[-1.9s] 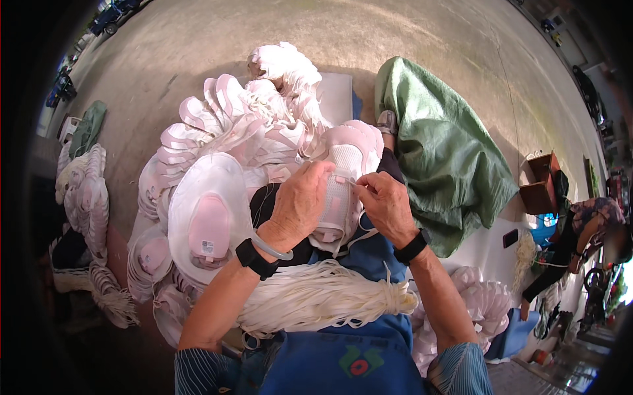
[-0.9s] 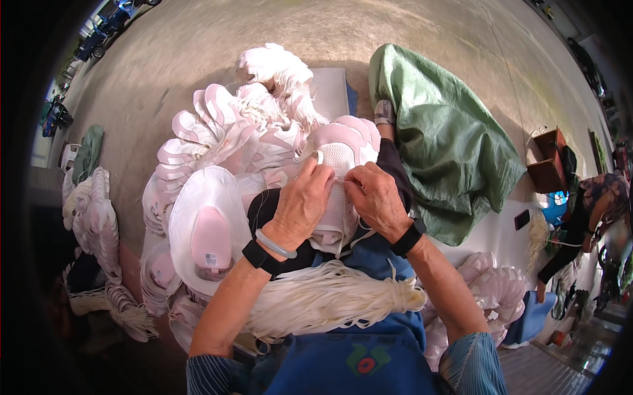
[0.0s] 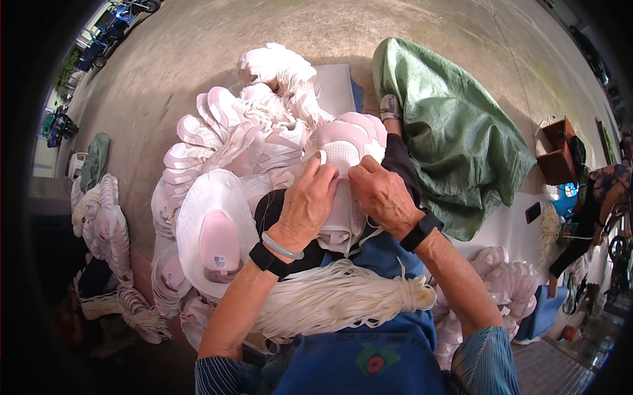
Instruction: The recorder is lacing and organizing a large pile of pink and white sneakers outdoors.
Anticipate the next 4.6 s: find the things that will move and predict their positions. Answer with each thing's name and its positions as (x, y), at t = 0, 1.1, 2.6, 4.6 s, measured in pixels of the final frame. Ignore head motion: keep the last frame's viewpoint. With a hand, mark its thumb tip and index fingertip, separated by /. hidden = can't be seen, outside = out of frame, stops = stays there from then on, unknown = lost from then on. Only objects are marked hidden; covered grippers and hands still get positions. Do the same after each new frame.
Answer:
left hand: (335, 180)/(334, 175) (324, 188)/(319, 174) (331, 178)/(328, 175) (330, 177)/(328, 174)
right hand: (358, 183)/(359, 181) (343, 183)/(347, 181) (351, 181)/(354, 177) (353, 179)/(357, 178)

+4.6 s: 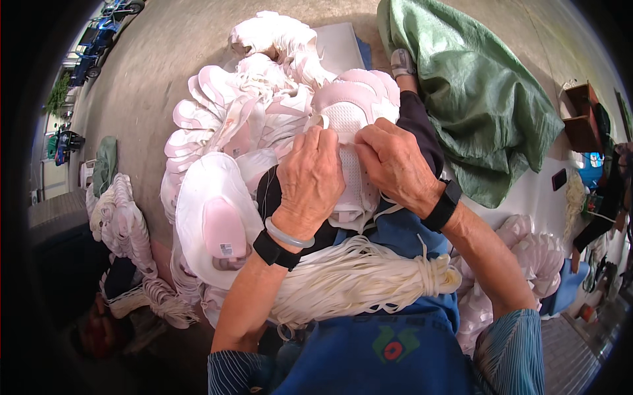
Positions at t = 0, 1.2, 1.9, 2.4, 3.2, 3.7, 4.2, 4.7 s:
pink and white sneaker upper: (348, 160) (348, 160) (347, 159) (346, 159) (340, 162) (371, 154) (384, 153) (388, 170)
white shoelace: (347, 145) (347, 145) (348, 144) (342, 144) (331, 144) (312, 139) (296, 134) (342, 150)
left hand: (335, 146)/(332, 143) (336, 146)/(332, 143) (336, 147)/(333, 144) (332, 150)/(329, 145) (326, 152)/(325, 142) (309, 149)/(303, 143) (276, 146)/(270, 146) (244, 142)/(251, 134)
right hand: (362, 147)/(367, 146) (362, 149)/(363, 146) (361, 146)/(364, 146) (359, 150)/(359, 146) (348, 153)/(345, 145) (321, 150)/(327, 145) (297, 156)/(308, 148) (255, 206)/(258, 178)

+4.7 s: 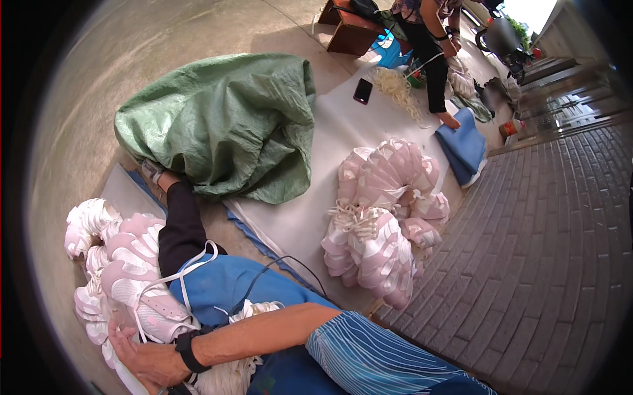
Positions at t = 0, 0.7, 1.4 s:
left hand: (120, 326)/(120, 316) (135, 346)/(135, 335) (137, 343)/(139, 337)
right hand: (143, 359)/(132, 343) (143, 329)/(146, 338) (143, 338)/(149, 340)

